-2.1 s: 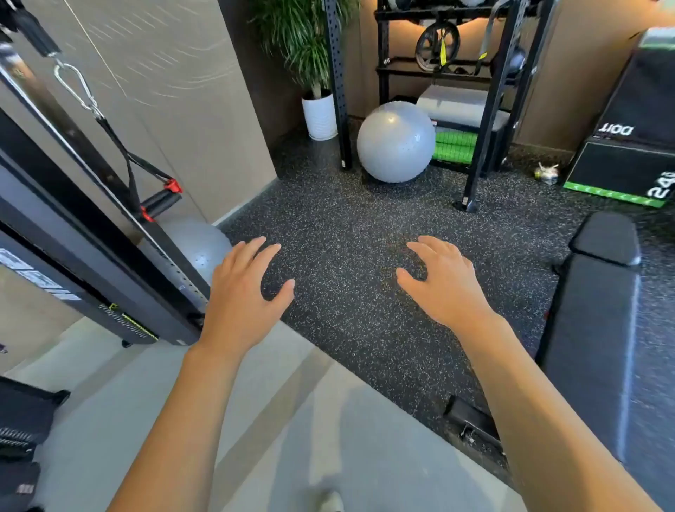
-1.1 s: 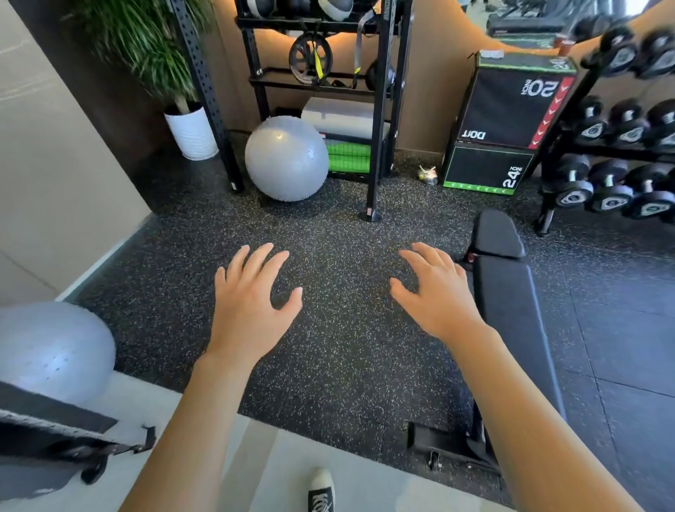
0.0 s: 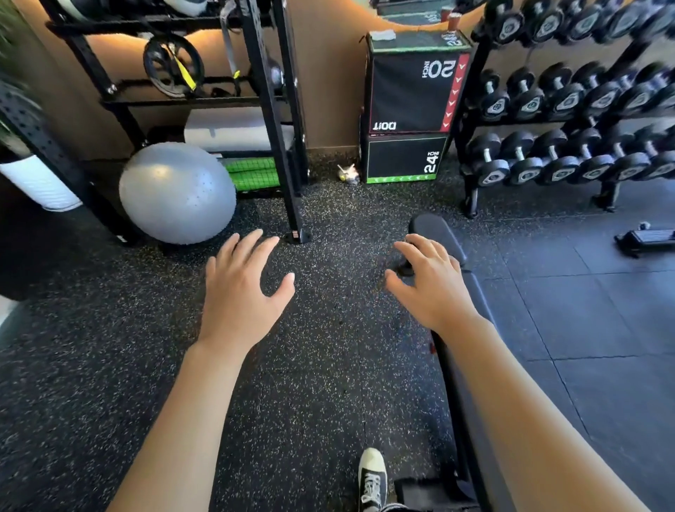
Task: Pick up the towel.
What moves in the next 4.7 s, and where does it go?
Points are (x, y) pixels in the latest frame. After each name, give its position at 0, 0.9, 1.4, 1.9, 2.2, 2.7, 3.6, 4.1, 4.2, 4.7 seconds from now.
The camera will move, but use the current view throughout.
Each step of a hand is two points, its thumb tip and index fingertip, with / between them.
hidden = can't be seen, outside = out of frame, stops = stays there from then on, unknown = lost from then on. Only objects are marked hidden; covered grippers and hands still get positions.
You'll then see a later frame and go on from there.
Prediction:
left hand: (289, 273)/(274, 239) (306, 110)/(300, 95) (319, 82)/(315, 69) (362, 48)/(356, 38) (381, 38)/(376, 28) (396, 34)/(393, 26) (393, 7)/(388, 5) (395, 5)/(389, 3) (394, 6)/(388, 4) (381, 19)/(377, 17)
right hand: (387, 270)/(397, 243) (364, 120)/(374, 109) (369, 93)/(382, 86) (403, 64)/(414, 57) (417, 57)/(427, 50) (430, 50)/(440, 46) (423, 19)/(429, 15) (420, 13)/(423, 10) (417, 15)/(420, 12) (390, 24)/(392, 23)

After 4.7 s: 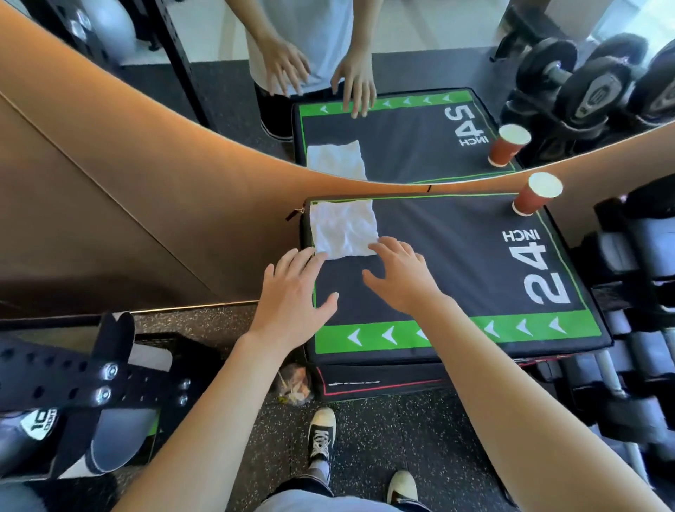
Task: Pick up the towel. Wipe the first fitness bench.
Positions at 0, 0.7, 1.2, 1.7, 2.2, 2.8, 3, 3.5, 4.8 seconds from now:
small white towel: (344, 228) (369, 249) (418, 293) (409, 300) (418, 311) (512, 371) (547, 455) outside hidden
left hand: (334, 292)/(323, 255) (339, 288)/(341, 264) (381, 321)/(389, 299) (362, 340)/(363, 309) (373, 338)/(374, 308) (460, 351)/(469, 326) (500, 415)/(513, 390) outside outside
right hand: (364, 270)/(372, 244) (374, 284)/(375, 272) (413, 329)/(411, 314) (394, 322)/(401, 279) (414, 309)/(425, 305) (514, 363)/(527, 379) (550, 444)/(563, 462) outside unknown

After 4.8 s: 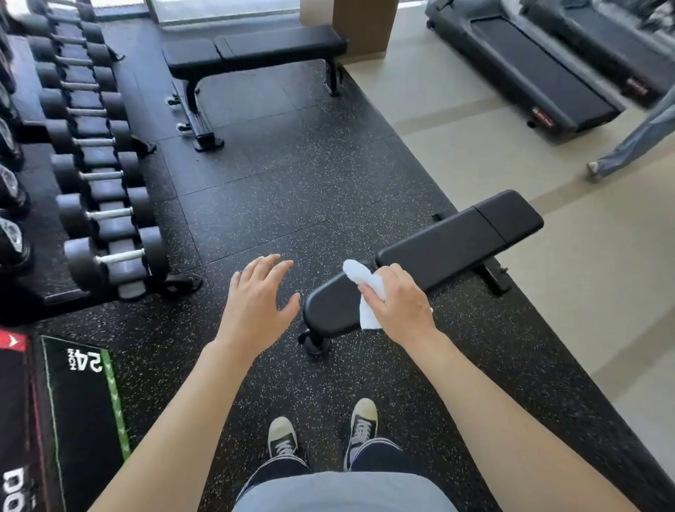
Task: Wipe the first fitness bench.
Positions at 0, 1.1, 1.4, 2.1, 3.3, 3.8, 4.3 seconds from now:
small white towel: (370, 290) (371, 291) (344, 306) (312, 308) (326, 300) (331, 294) (332, 299)
left hand: (296, 294)/(288, 262) (337, 308)/(321, 294) (324, 327)/(310, 315) (318, 329)/(303, 315) (313, 322)/(307, 309) stops
right hand: (364, 284)/(377, 286) (368, 288)/(369, 281) (342, 304)/(341, 298) (307, 307)/(310, 303) (324, 299)/(327, 298) (330, 293)/(332, 291) (331, 299)/(333, 295)

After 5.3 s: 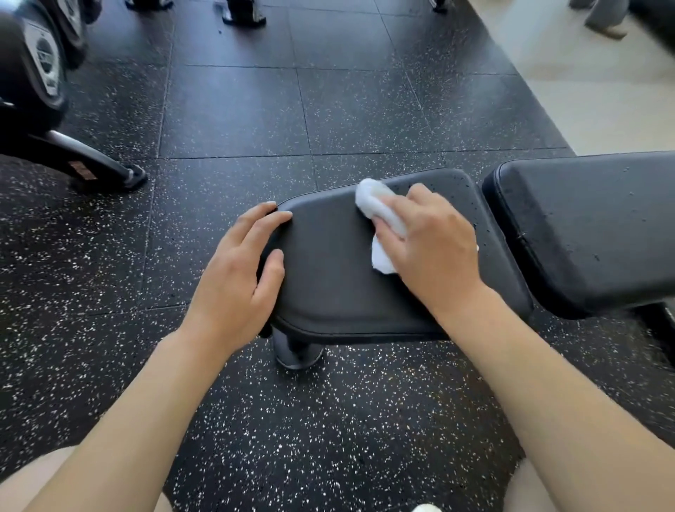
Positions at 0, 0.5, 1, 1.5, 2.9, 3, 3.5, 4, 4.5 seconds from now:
small white towel: (384, 222) (356, 198) (311, 244) (312, 254) (437, 196) (381, 233) (375, 292) (444, 237) (477, 256)
left hand: (277, 251)/(287, 214) (275, 264)/(269, 218) (276, 258)/(277, 224) (283, 257)/(285, 253) (329, 252)/(340, 241) (326, 252)/(335, 247) (329, 264)/(335, 261) (343, 281)/(349, 260) (379, 283)/(385, 252)
right hand: (382, 219)/(388, 210) (350, 188)/(360, 185) (310, 243)/(308, 228) (306, 259)/(315, 250) (439, 185)/(441, 179) (379, 235)/(375, 213) (384, 291)/(381, 278) (443, 236)/(449, 227) (479, 255)/(481, 244)

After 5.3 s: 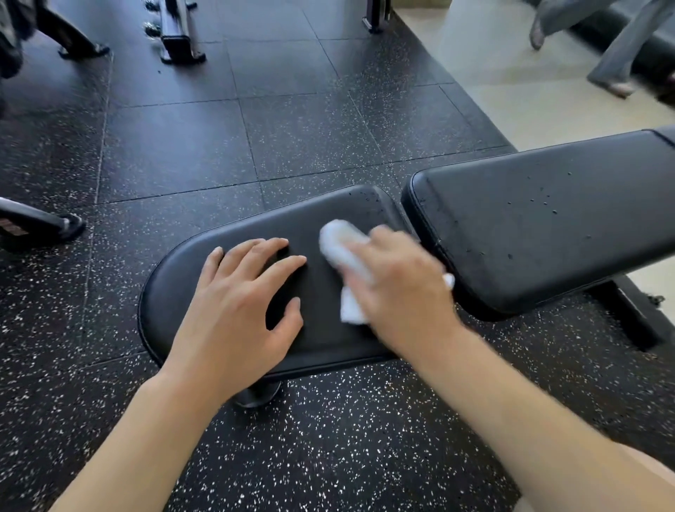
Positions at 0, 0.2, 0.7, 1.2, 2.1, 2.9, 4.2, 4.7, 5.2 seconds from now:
small white towel: (350, 264) (382, 227) (356, 195) (359, 188) (384, 225) (329, 195) (259, 226) (300, 199) (357, 190)
left hand: (292, 302)/(297, 264) (293, 301)/(294, 260) (294, 295)/(296, 257) (257, 300)/(264, 266) (260, 308)/(264, 274) (249, 304)/(260, 280) (131, 294)/(154, 268) (146, 283)/(160, 257) (183, 285)/(190, 252)
right hand: (350, 266)/(349, 250) (377, 220)/(378, 214) (352, 179)/(358, 185) (361, 184)/(363, 189) (378, 221)/(377, 209) (325, 187)/(331, 188) (250, 227)/(257, 222) (293, 190)/(301, 188) (348, 184)/(355, 183)

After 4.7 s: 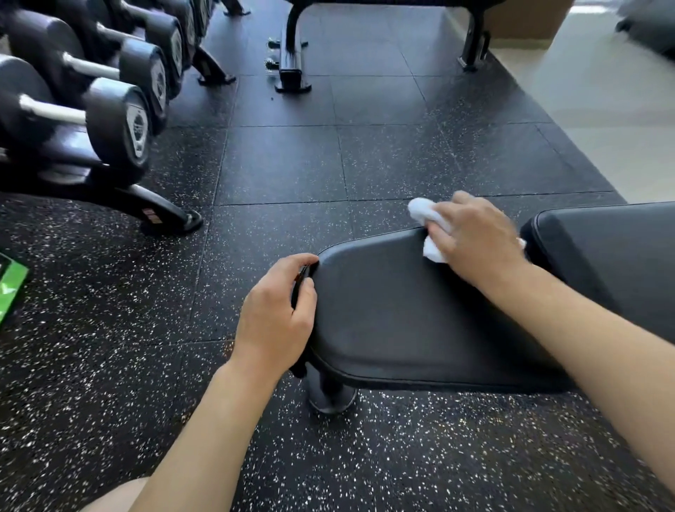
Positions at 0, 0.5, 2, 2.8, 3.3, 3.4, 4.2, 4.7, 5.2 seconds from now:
small white towel: (432, 225) (489, 222) (408, 228) (405, 232) (365, 239) (349, 239) (312, 280) (290, 286) (469, 236)
left hand: (307, 280)/(316, 260) (334, 286)/(337, 259) (344, 256)/(329, 255) (345, 255)/(328, 254) (345, 256)/(331, 258) (345, 256)/(331, 257) (337, 329)/(293, 347) (336, 330)/(288, 348) (351, 289)/(323, 267)
right hand: (430, 215)/(433, 215) (484, 217)/(486, 216) (379, 223)/(396, 227) (393, 228)/(406, 230) (337, 238)/(351, 240) (333, 227)/(352, 239) (277, 327)/(291, 322) (279, 290)/(297, 287) (473, 242)/(462, 224)

